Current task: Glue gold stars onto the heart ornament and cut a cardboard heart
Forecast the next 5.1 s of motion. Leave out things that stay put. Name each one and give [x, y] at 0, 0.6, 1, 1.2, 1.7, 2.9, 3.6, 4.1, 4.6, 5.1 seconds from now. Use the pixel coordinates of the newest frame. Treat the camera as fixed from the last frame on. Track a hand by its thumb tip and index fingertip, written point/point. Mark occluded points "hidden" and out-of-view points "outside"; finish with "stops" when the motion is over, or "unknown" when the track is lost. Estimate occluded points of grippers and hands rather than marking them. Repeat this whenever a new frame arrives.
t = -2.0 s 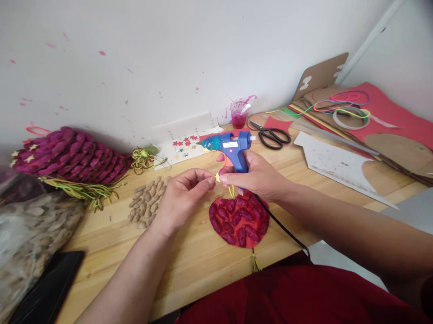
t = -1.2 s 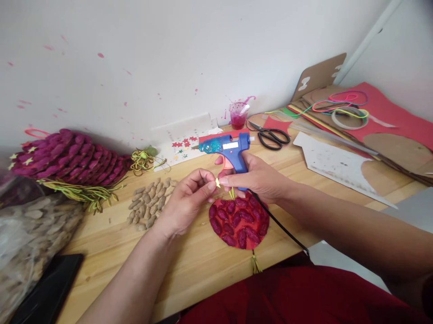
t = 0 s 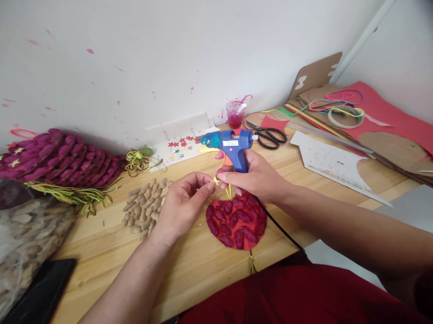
left hand: [216, 183]/[215, 186] [220, 185]/[219, 190] [220, 185]/[218, 188] [219, 185]/[218, 188] [215, 184]/[215, 187] [215, 182]/[212, 185] [217, 184]/[217, 188] [218, 185]/[217, 182] [217, 183]/[212, 176] [218, 184]/[215, 183]
right hand: [219, 175]/[217, 158] [220, 182]/[217, 162] [221, 180]/[218, 161] [220, 178]/[218, 161] [219, 180]/[217, 162] [218, 184]/[216, 162] [219, 189]/[218, 162] [222, 178]/[221, 157] stops

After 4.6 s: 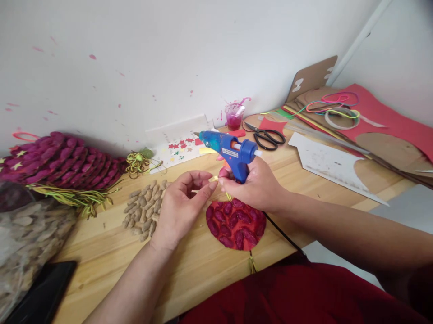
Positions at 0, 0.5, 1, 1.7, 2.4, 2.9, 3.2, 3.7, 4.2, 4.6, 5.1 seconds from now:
blue hot glue gun: [233, 153] [232, 154] [231, 148] [231, 149] [228, 151] [228, 149] [229, 148] [234, 141] [227, 148] stops
left hand: [217, 184]/[212, 177] [217, 185]/[215, 184] [214, 184]/[214, 186] [216, 184]/[214, 184] [219, 187]/[216, 189] [221, 188]/[215, 179] [219, 187]/[213, 178] [215, 184]/[208, 175] [216, 186]/[209, 177] stops
right hand: [221, 180]/[219, 162] [221, 178]/[222, 164] [217, 182]/[217, 161] [219, 182]/[217, 162] [220, 182]/[218, 163] [219, 181]/[217, 163] [221, 178]/[219, 159] [221, 171]/[226, 153] [217, 182]/[218, 161] stops

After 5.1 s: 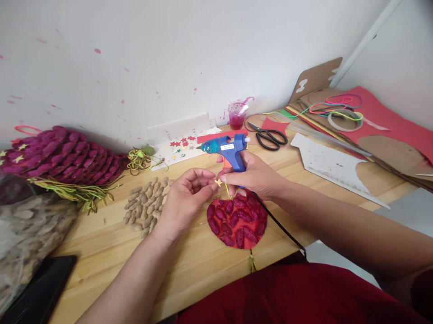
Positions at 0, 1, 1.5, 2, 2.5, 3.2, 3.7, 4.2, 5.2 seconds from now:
blue hot glue gun: [229, 148] [229, 149] [228, 149] [228, 150] [228, 151] [232, 146] [232, 144] [233, 144] [235, 141]
small gold star: [219, 182] [219, 181] [220, 183] [220, 182] [222, 178] [225, 174] [223, 173] [221, 177] [220, 176]
left hand: [220, 185]/[213, 178] [221, 186]/[217, 178] [220, 186]/[216, 177] [221, 186]/[220, 181] [221, 189]/[223, 187] [197, 177]/[200, 168] [199, 176]/[201, 169] [212, 178]/[210, 170] [211, 179]/[204, 163]
right hand: [219, 179]/[219, 162] [219, 180]/[220, 164] [220, 180]/[220, 163] [220, 181]/[220, 165] [221, 182]/[221, 167] [225, 173]/[228, 158] [224, 171]/[226, 157] [221, 174]/[222, 158] [220, 173]/[222, 156]

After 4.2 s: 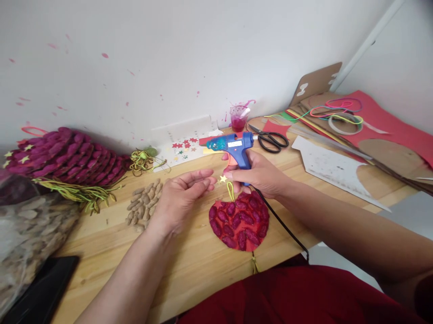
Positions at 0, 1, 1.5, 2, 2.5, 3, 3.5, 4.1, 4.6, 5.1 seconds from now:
blue hot glue gun: [235, 146] [238, 143] [237, 145] [234, 148] [235, 148] [233, 149] [279, 179] [261, 222] [253, 217] [253, 215]
small gold star: [223, 178] [223, 177] [223, 179] [220, 182] [221, 182] [220, 183] [215, 191] hidden hidden hidden
left hand: [215, 179]/[212, 171] [214, 180]/[207, 164] [217, 181]/[216, 181] [220, 183]/[217, 187] [218, 183]/[217, 186] [220, 186]/[216, 189] [213, 198]/[208, 199] [221, 276]/[229, 278] [224, 275]/[230, 273] [224, 276]/[230, 272]
right hand: [223, 175]/[225, 160] [223, 174]/[225, 157] [224, 176]/[223, 159] [223, 178]/[222, 162] [223, 181]/[221, 161] [220, 180]/[221, 162] [269, 198]/[271, 201] [254, 241]/[283, 257] [247, 237]/[279, 256] [248, 236]/[277, 253]

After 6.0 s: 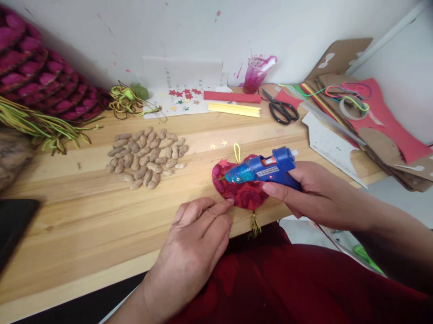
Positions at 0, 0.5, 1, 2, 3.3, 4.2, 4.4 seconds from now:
blue hot glue gun: [267, 169] [263, 162] [266, 157] [304, 149] stops
left hand: [224, 228]/[233, 223] [224, 228]/[232, 223] [224, 227]/[233, 225] [220, 180]/[213, 185] [212, 187]/[215, 183] [218, 184]/[219, 178] [218, 186]/[219, 178]
right hand: [262, 189]/[291, 204] [260, 177]/[280, 190] [264, 172]/[286, 188] [296, 159]/[284, 173] [298, 160]/[291, 175] [294, 162]/[289, 176] [294, 162]/[289, 177]

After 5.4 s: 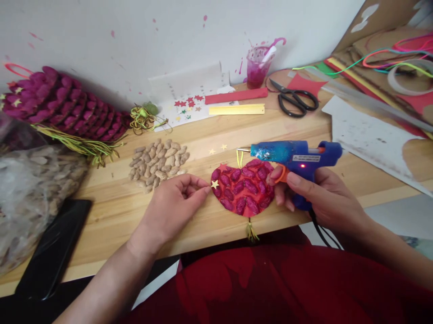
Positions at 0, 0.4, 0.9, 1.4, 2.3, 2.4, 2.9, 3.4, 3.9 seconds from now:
blue hot glue gun: [299, 158] [296, 168] [295, 167] [295, 166] [294, 166] [294, 165] [298, 166] [307, 162] [312, 155]
left hand: [213, 188]/[207, 191] [214, 187]/[208, 192] [211, 186]/[207, 192] [214, 183]/[207, 188] [206, 202]/[218, 188] [207, 203]/[219, 188] [207, 203]/[219, 187] [202, 161]/[203, 164] [205, 146]/[208, 149]
right hand: [286, 174]/[281, 186] [280, 184]/[277, 197] [278, 183]/[275, 193] [280, 183]/[271, 188] [280, 180]/[273, 187] [280, 181]/[274, 189] [282, 183]/[274, 188] [292, 179]/[280, 186] [298, 173]/[285, 183]

